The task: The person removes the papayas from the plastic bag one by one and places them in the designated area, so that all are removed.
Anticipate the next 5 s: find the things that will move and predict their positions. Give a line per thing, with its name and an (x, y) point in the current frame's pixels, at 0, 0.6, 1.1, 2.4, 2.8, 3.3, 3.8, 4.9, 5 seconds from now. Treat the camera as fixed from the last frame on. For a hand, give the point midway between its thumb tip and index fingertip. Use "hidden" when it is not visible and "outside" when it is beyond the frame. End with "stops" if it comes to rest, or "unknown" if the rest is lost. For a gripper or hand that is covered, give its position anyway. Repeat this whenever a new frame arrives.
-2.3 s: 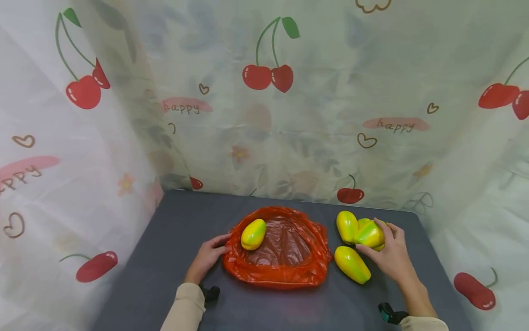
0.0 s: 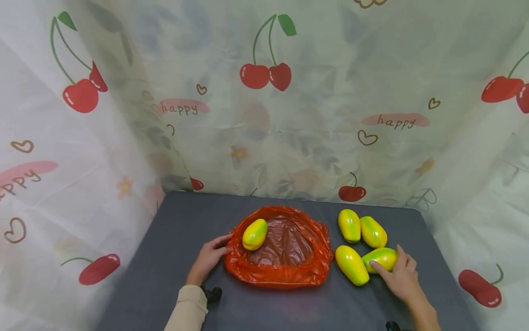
right hand: (382, 249) (377, 240) (357, 238) (309, 233) (295, 232) (278, 231) (263, 228) (251, 231) (252, 231)

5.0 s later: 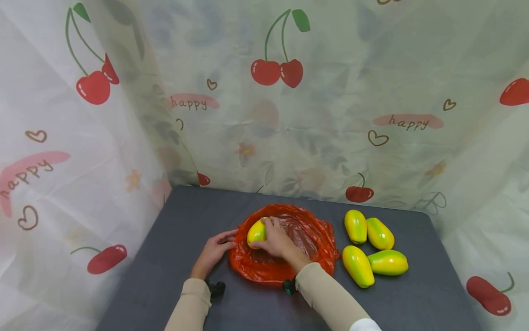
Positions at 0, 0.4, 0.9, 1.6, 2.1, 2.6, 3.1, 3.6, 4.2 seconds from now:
yellow-green papaya: (258, 234) (258, 233) (259, 232) (272, 221) (289, 216) (316, 214) (356, 215) (396, 226) (412, 238)
right hand: (257, 228) (257, 230) (258, 226) (270, 218) (286, 214) (313, 211) (353, 212) (389, 221) (408, 230)

